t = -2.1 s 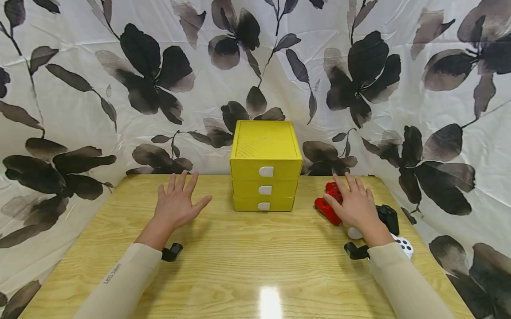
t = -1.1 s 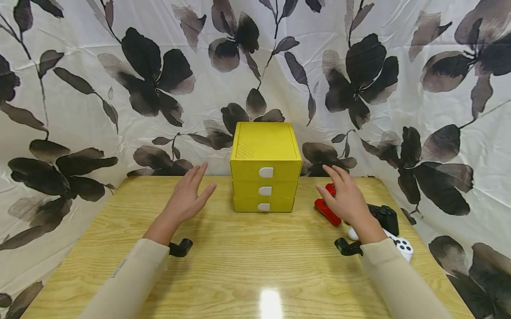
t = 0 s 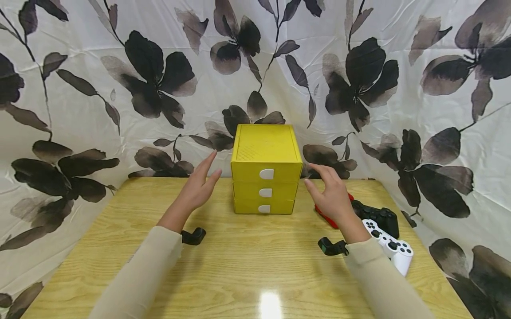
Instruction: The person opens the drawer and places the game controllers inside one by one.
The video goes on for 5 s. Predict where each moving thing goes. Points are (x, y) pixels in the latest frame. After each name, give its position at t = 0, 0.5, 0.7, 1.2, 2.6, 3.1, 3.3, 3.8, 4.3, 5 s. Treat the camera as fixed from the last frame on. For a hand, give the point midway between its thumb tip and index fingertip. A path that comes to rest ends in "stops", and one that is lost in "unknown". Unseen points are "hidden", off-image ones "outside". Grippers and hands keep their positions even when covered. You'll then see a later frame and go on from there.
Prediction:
left hand: (212, 159) (217, 153) (218, 151) (223, 149) (230, 149) stops
right hand: (299, 173) (291, 171) (288, 170) (280, 170) (265, 172) (264, 172) (264, 171) (264, 170) (263, 171) (264, 175)

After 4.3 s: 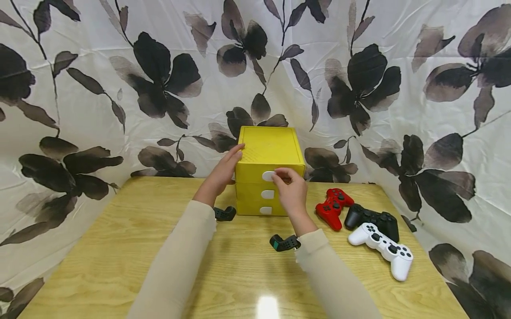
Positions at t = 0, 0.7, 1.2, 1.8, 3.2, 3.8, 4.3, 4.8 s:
yellow drawer with white pull tab: (270, 175) (270, 177) (270, 181) (271, 184) (271, 190) stops
right hand: (266, 172) (266, 175) (267, 179) (268, 184) (269, 193) (270, 196) (272, 198) (287, 204)

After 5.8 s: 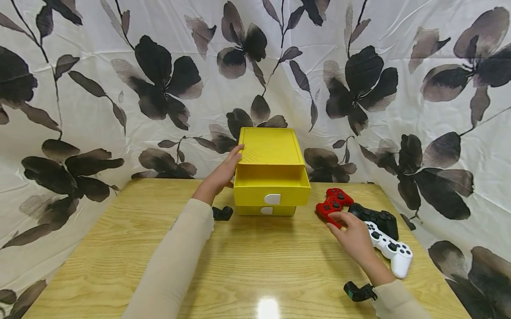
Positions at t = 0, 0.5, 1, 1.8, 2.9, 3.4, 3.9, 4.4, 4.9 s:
white game controller: (383, 244) (383, 244) (383, 244) (380, 243) (380, 243) (381, 241) (377, 231) (371, 220) (365, 208)
right hand: (319, 219) (332, 220) (345, 225) (363, 233) (367, 238) (368, 236) (362, 228) (354, 217) (349, 204)

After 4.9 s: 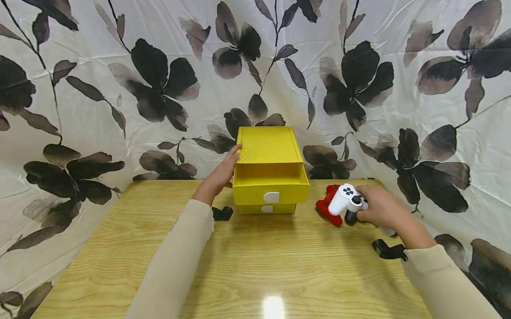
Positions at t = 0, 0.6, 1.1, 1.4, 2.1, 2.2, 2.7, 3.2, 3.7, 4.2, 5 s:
white game controller: (363, 204) (352, 188) (348, 172) (342, 164) (319, 147) (316, 146) (301, 144) (288, 144) (277, 151) (270, 158) (270, 167)
right hand: (347, 201) (339, 185) (335, 171) (329, 162) (307, 147) (304, 146) (289, 144) (276, 144) (266, 148) (259, 156) (258, 166)

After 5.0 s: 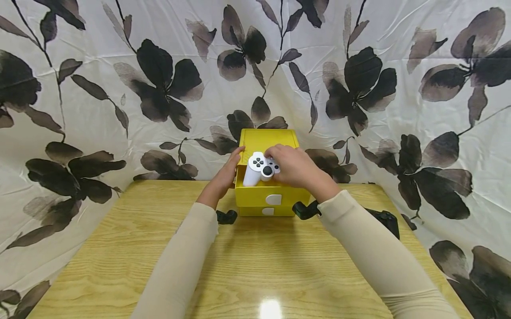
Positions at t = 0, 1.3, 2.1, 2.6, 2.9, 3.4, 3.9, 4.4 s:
white game controller: (272, 169) (272, 171) (270, 176) (270, 178) (270, 179) stops
right hand: (261, 168) (260, 170) (259, 176) (258, 179) (257, 181) stops

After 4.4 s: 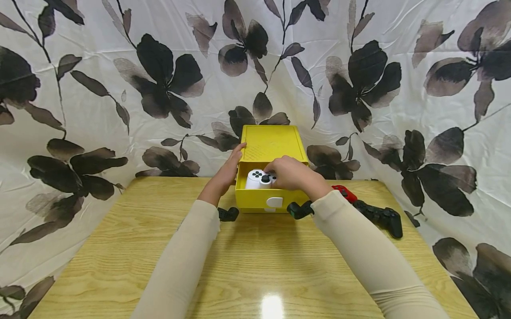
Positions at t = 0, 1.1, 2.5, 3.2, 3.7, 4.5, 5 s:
right hand: (259, 180) (269, 176) (277, 200) (273, 200) (271, 200) (272, 194) (272, 188)

